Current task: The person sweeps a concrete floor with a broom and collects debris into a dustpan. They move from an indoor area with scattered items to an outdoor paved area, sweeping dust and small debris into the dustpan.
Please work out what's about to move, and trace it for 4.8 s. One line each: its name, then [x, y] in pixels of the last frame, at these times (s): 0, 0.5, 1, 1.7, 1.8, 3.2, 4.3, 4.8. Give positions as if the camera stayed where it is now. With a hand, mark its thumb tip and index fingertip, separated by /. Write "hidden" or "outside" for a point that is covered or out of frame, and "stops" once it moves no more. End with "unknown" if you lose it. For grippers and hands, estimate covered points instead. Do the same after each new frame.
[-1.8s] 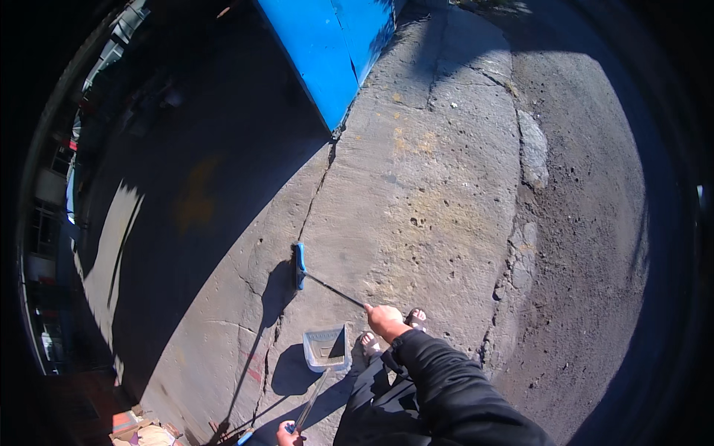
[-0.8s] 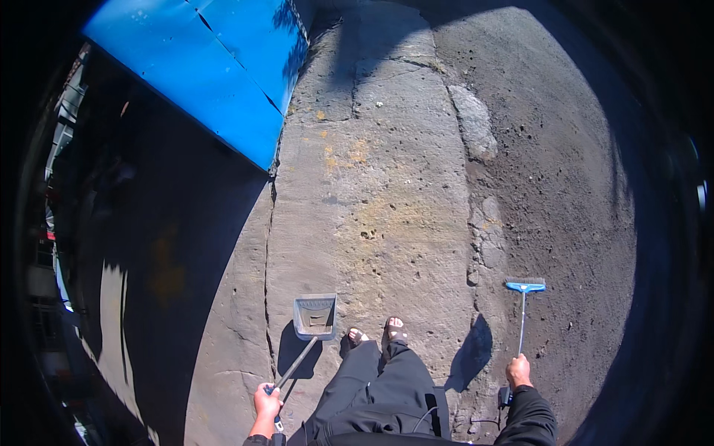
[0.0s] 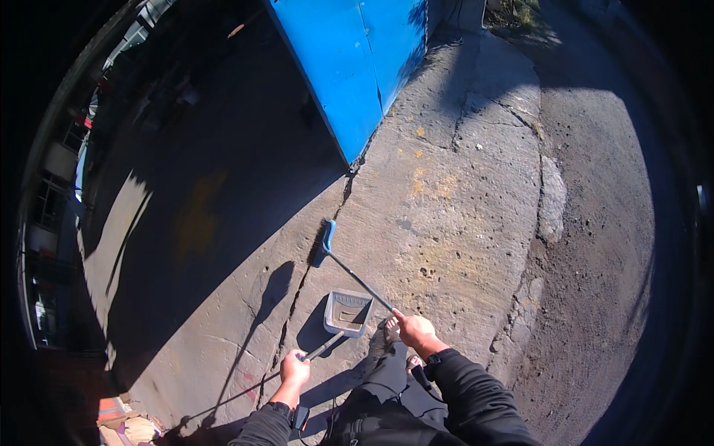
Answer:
blue long-handled broom: [349, 272] [414, 271] [520, 297] [444, 246] [455, 248] [543, 292] [364, 193] [305, 199]
gray long-handled dustpan: [346, 317] [337, 310] [344, 310] [383, 300] [385, 299] [395, 230] [394, 203] [397, 189]
left hand: [307, 361]/[301, 357] [305, 356]/[300, 352] [313, 364]/[307, 360] [328, 355]/[322, 351] [330, 351]/[323, 348] [341, 275]/[335, 270] [368, 217]/[361, 223] [328, 198]/[344, 214]
right hand: [400, 324]/[395, 312] [462, 328]/[459, 314] [520, 346]/[523, 346] [483, 289]/[475, 286] [493, 294]/[486, 291] [541, 327]/[541, 332] [484, 232]/[485, 223] [461, 234]/[469, 235]

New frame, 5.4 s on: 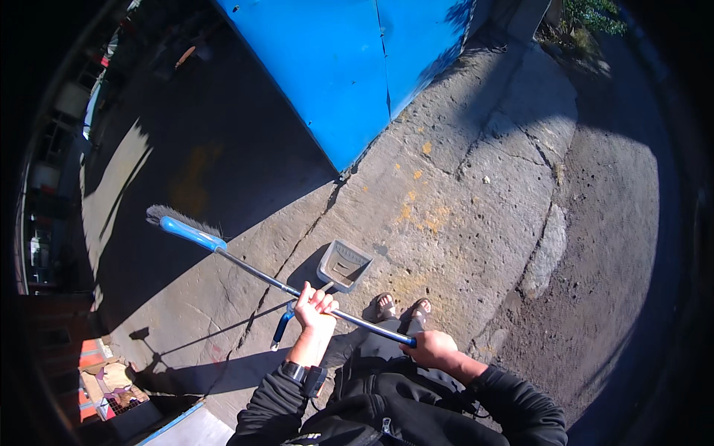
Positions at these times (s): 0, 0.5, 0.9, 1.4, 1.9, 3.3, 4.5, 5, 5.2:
blue long-handled broom: [276, 282] [364, 254] [355, 238] [465, 270] [554, 354] [564, 317] [464, 171] [579, 235] [596, 239]
gray long-handled dustpan: [344, 269] [337, 269] [343, 275] [368, 287] [398, 291] [429, 229] [435, 217] [446, 211] [447, 212]
left hand: [303, 280]/[309, 300] [309, 318]/[293, 302] [305, 340]/[297, 331] [318, 324]/[314, 325] [340, 276]/[341, 285] [372, 262]/[368, 260] [406, 258]/[402, 257] [412, 220]/[408, 224] [409, 217]/[406, 220]
right hand: [403, 348]/[418, 348] [423, 329]/[435, 330] [376, 280]/[374, 276] [485, 332]/[481, 318] [530, 390]/[532, 391] [551, 344]/[549, 347] [503, 208]/[495, 206] [581, 269]/[578, 275] [583, 271]/[580, 278]

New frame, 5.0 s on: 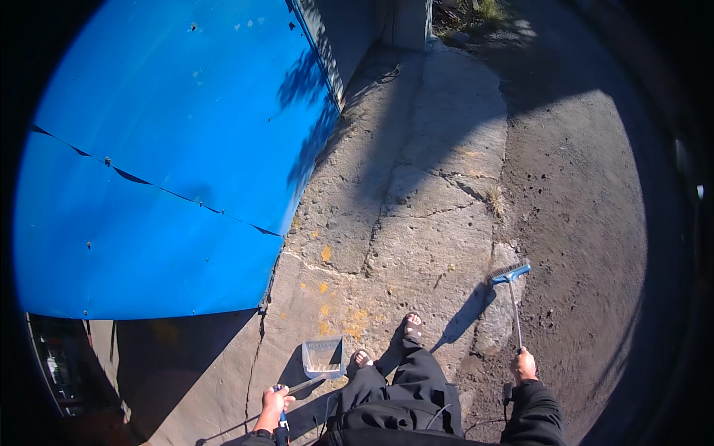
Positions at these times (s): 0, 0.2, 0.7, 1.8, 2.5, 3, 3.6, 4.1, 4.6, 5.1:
blue long-handled broom: [515, 307] [541, 303] [393, 303] [529, 277] [354, 228] [440, 217] [376, 193] [441, 203] [377, 211] [442, 213]
gray long-handled dustpan: [324, 361] [326, 361] [331, 362] [339, 337] [348, 267] [344, 260] [356, 257] stops
left hand: [286, 388]/[285, 390] [284, 386]/[283, 388] [285, 385]/[284, 388] [290, 374]/[290, 376] [297, 326]/[296, 325] [307, 308]/[305, 308] [319, 312]/[316, 312] [318, 304]/[317, 304] stops
right hand: [519, 351]/[518, 355] [521, 354]/[521, 358] [447, 359]/[443, 345] [512, 335]/[521, 329] [398, 263]/[396, 258] [475, 271]/[478, 264] [413, 227]/[416, 233] [479, 262]/[483, 259] [405, 250]/[408, 252] [453, 250]/[451, 249]

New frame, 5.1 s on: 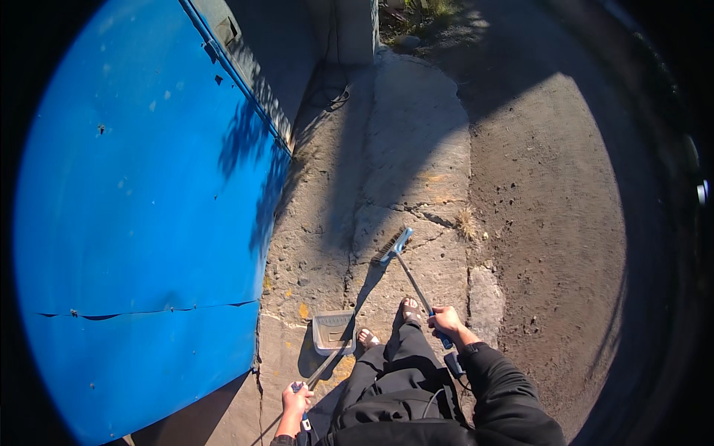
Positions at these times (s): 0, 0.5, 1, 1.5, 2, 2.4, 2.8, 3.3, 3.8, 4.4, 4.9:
blue long-handled broom: [413, 282] [385, 284] [451, 253] [460, 257] [447, 298] [445, 248] [428, 280] [465, 237] [446, 271] [444, 256] [429, 250]
gray long-handled dustpan: [334, 337] [340, 336] [353, 319] [398, 272] [398, 271] [392, 273] [384, 275] [380, 276] [379, 274] [372, 278] [367, 279]
left hand: [306, 386]/[305, 385] [307, 390]/[306, 389] [321, 381]/[317, 375] [367, 314]/[360, 305] [382, 298]/[375, 292] [363, 308]/[356, 303] [365, 314]/[358, 309] [360, 319]/[352, 313] [362, 315]/[355, 310] [366, 315]/[359, 310] [369, 310]/[362, 307]
right hand: [428, 321]/[425, 318] [409, 324]/[406, 319] [469, 308]/[468, 300] [461, 291]/[460, 294] [488, 341]/[480, 338] [465, 299]/[466, 293] [466, 323]/[463, 321] [481, 283]/[478, 277] [482, 315]/[478, 303] [465, 295]/[466, 296] [460, 301]/[460, 295]

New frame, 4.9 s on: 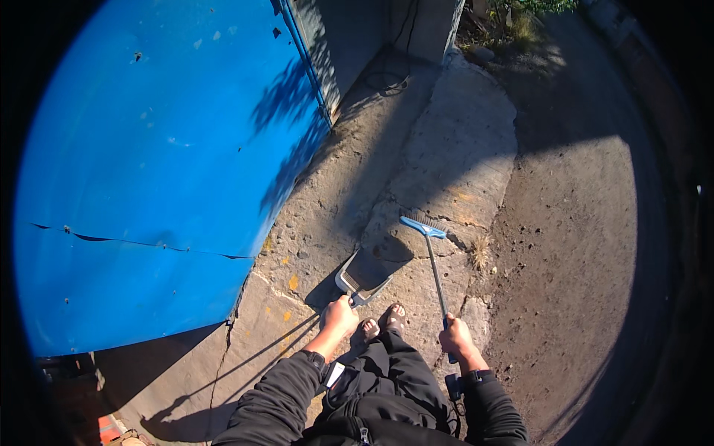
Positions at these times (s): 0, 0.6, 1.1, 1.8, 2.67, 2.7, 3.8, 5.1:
blue long-handled broom: [434, 271] [412, 315] [418, 299] [420, 332] [410, 339] [412, 339] [522, 316] [464, 327]
gray long-handled dustpan: [363, 279] [354, 284] [347, 292] [359, 287] [378, 278] [380, 279] [401, 278] [419, 296]
left hand: [354, 310]/[349, 304] [339, 327]/[334, 317] [332, 329]/[327, 322] [326, 340]/[323, 333] [336, 363]/[338, 354] [337, 362]/[339, 352] [341, 364]/[339, 356] [393, 344]/[390, 335]
right hand: [446, 332]/[448, 326] [462, 387]/[456, 367] [426, 354]/[430, 350] [471, 393]/[466, 374] [450, 383]/[449, 380] [452, 381]/[450, 378] [513, 336]/[511, 337] [479, 371]/[478, 370]

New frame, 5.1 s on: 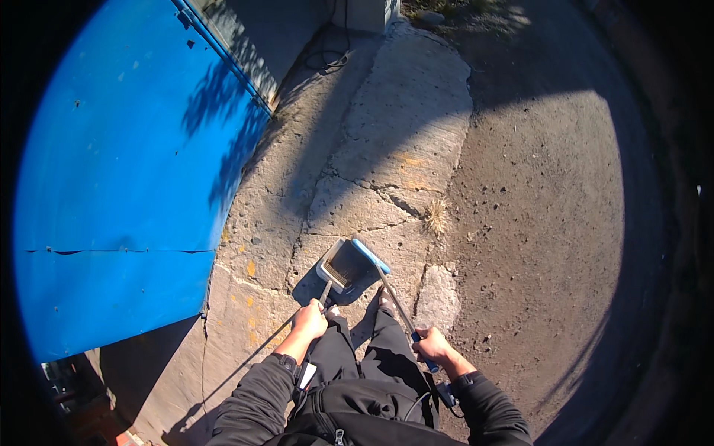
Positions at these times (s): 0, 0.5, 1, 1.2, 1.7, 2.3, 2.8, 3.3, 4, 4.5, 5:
blue long-handled broom: [394, 298] [399, 280] [379, 286] [370, 302] [370, 267] [344, 278] [282, 315] [407, 283] [417, 270] [363, 286] [481, 258]
gray long-handled dustpan: [344, 268] [330, 269] [314, 273] [310, 275] [306, 260] [286, 274] [227, 319] [238, 309] [272, 277] [271, 285] [281, 281]
left hand: [320, 318]/[317, 309] [302, 325]/[296, 319] [301, 321]/[296, 316] [297, 321]/[293, 317] [285, 344]/[281, 339] [283, 373]/[276, 373] [254, 404]/[246, 405] [244, 394]/[238, 394] [254, 376]/[248, 374] [248, 380]/[242, 379] [256, 369]/[251, 366]
right hand: [416, 346]/[416, 345] [439, 347]/[439, 326] [395, 327]/[396, 328] [408, 345]/[404, 336] [400, 324]/[398, 317] [377, 331]/[384, 333] [320, 342]/[323, 342] [440, 321]/[444, 311] [429, 328]/[430, 316] [397, 322]/[397, 308] [477, 292]/[476, 296]

